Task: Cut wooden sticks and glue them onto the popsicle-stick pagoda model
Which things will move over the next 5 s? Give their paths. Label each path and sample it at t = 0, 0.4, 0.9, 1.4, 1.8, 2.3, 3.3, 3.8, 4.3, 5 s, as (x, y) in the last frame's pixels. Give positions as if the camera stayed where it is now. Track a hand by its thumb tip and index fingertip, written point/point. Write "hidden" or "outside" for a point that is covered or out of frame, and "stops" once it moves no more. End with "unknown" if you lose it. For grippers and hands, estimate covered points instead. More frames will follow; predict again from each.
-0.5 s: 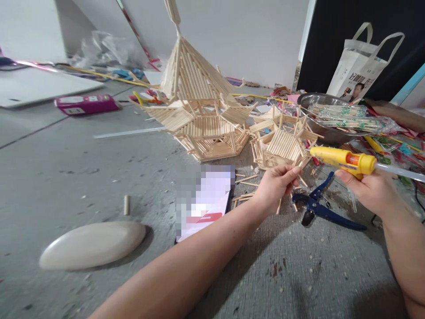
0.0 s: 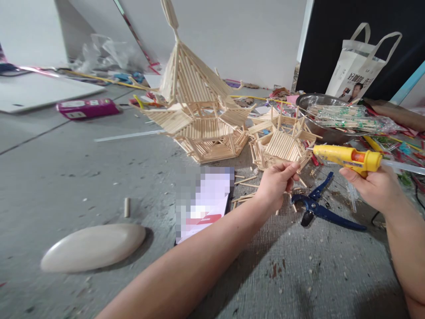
yellow hot glue gun: (351, 159) (350, 159) (345, 162) (340, 164) (339, 163) (339, 164) (345, 162) (347, 162) (357, 154) (364, 168)
short wooden stick: (299, 162) (300, 161) (300, 161) (299, 161) (300, 161) (300, 160) (299, 162) (299, 161) (297, 163) (251, 138)
left hand: (299, 162)/(296, 172) (300, 162)/(295, 170) (299, 160)/(295, 171) (300, 160)/(295, 171) (299, 159)/(294, 171) (299, 159)/(294, 170) (298, 162)/(295, 168) (299, 164)/(295, 171) (295, 162)/(293, 169) (257, 138)/(258, 146)
right hand: (342, 172)/(339, 170) (342, 172)/(339, 169) (339, 177)/(336, 175) (333, 177)/(331, 171) (334, 177)/(330, 172) (333, 177)/(331, 170) (340, 176)/(337, 177) (342, 175)/(338, 175) (349, 166)/(349, 170) (366, 166)/(365, 177)

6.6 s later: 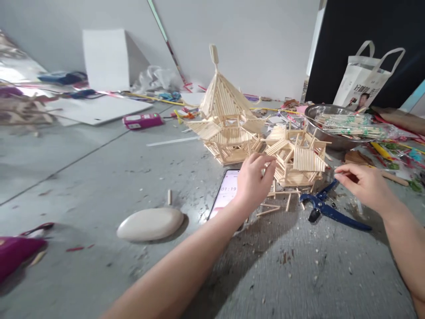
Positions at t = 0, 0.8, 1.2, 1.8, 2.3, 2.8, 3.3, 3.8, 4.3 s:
left hand: (275, 164)/(280, 163) (285, 183)/(292, 172) (290, 189)/(299, 175) (288, 188)/(298, 172) (288, 187)/(298, 172) (287, 186)/(298, 172) (284, 185)/(292, 179) (294, 207)/(290, 208) (287, 202)/(281, 200)
right hand: (336, 177)/(335, 173) (297, 193)/(293, 175) (304, 163)/(306, 160) (310, 147)/(311, 147) (312, 150)/(309, 155) (305, 158)/(305, 160) (301, 236)/(309, 238) (303, 223)/(312, 225) (308, 205)/(307, 200)

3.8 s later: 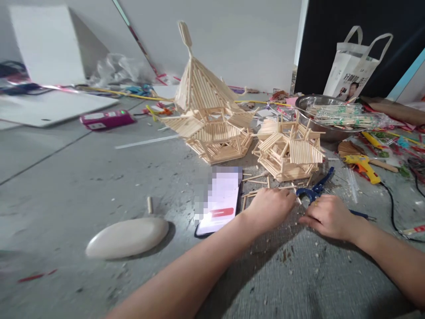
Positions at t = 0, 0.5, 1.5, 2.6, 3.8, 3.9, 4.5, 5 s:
short wooden stick: hidden hidden hidden (307, 189) (284, 190) (284, 190) (287, 191) (291, 188)
left hand: (291, 202)/(286, 204) (283, 198)/(276, 197) (279, 196)/(277, 199) (309, 204)/(311, 216) (281, 197)/(274, 205) (281, 197)/(274, 205) (279, 197)/(276, 205) (283, 195)/(278, 204)
right hand: (301, 218)/(309, 219) (304, 199)/(303, 194) (303, 201)/(307, 198) (306, 195)/(305, 196) (319, 187)/(307, 183) (319, 187)/(308, 185) (315, 183)/(318, 184) (314, 185)/(318, 189)

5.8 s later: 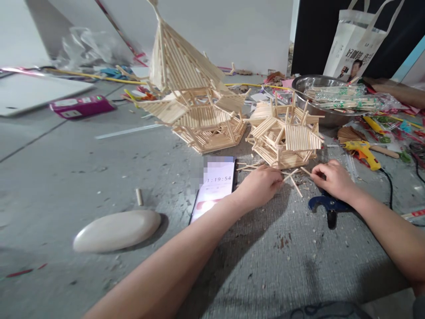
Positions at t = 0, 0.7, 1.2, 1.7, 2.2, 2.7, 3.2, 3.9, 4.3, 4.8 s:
short wooden stick: (289, 175) (292, 204) stops
short wooden stick: (306, 171) (296, 168) (296, 167) (284, 148) (284, 142) (284, 141) (285, 140) (284, 145) stops
left hand: (282, 183)/(281, 191) (297, 171)/(301, 178) (294, 174)/(296, 186) (286, 153)/(285, 169) (285, 146)/(285, 160) (286, 145)/(288, 156) (287, 143)/(290, 157) (286, 152)/(291, 155) stops
right hand: (311, 175)/(314, 179) (295, 174)/(298, 183) (295, 162)/(295, 165) (290, 172)/(288, 175) (287, 179)/(287, 183) (290, 177)/(288, 181) (301, 143)/(288, 139) (295, 144)/(284, 136) (297, 144)/(286, 139) (297, 145)/(285, 141)

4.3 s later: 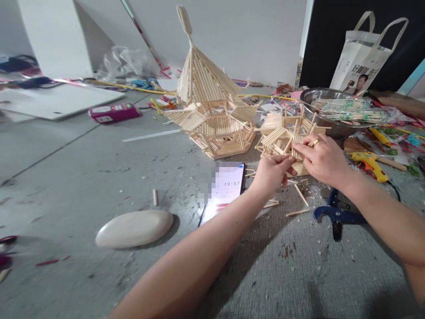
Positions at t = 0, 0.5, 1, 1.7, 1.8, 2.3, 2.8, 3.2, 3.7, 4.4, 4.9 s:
short wooden stick: (292, 152) (291, 153) (292, 153) (291, 152) (291, 152) (292, 156) (297, 200) (301, 241) stops
long wooden stick: hidden hidden hidden hidden hidden hidden (276, 177) (276, 177) (276, 177) (281, 177) (304, 182)
left hand: (294, 157)/(299, 162) (294, 158)/(297, 164) (293, 160)/(299, 163) (293, 157)/(296, 165) (293, 158)/(296, 165) (293, 163)/(293, 173) (287, 214)/(284, 224) (291, 244)/(284, 251) (293, 217)/(295, 218) (292, 209)/(291, 205) (288, 192)/(286, 191)
right hand: (305, 154)/(294, 149) (304, 154)/(293, 150) (305, 155)/(293, 149) (305, 155)/(293, 149) (305, 155)/(293, 149) (308, 156)/(295, 147) (314, 193)/(312, 194) (307, 204)/(310, 205) (305, 197)/(307, 201) (299, 181)/(300, 183) (319, 200)/(324, 205)

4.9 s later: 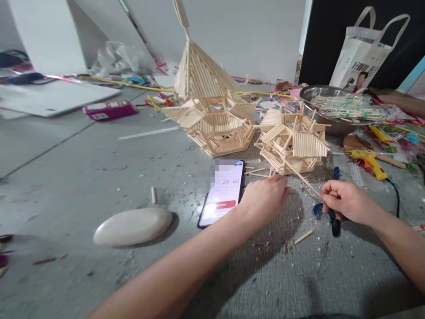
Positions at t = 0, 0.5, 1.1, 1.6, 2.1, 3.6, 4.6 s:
long wooden stick: (303, 179) (298, 171) (291, 167) (290, 166) (291, 166) (300, 187) (305, 176)
left hand: (287, 190)/(286, 189) (302, 169)/(302, 183) (297, 167)/(294, 182) (295, 166)/(296, 179) (294, 166)/(289, 182) (297, 192)/(291, 198) (290, 184)/(287, 194)
right hand: (318, 197)/(323, 202) (298, 189)/(300, 197) (296, 165)/(293, 170) (293, 160)/(287, 165) (292, 158)/(286, 162) (304, 192)/(300, 199) (352, 216)/(353, 217)

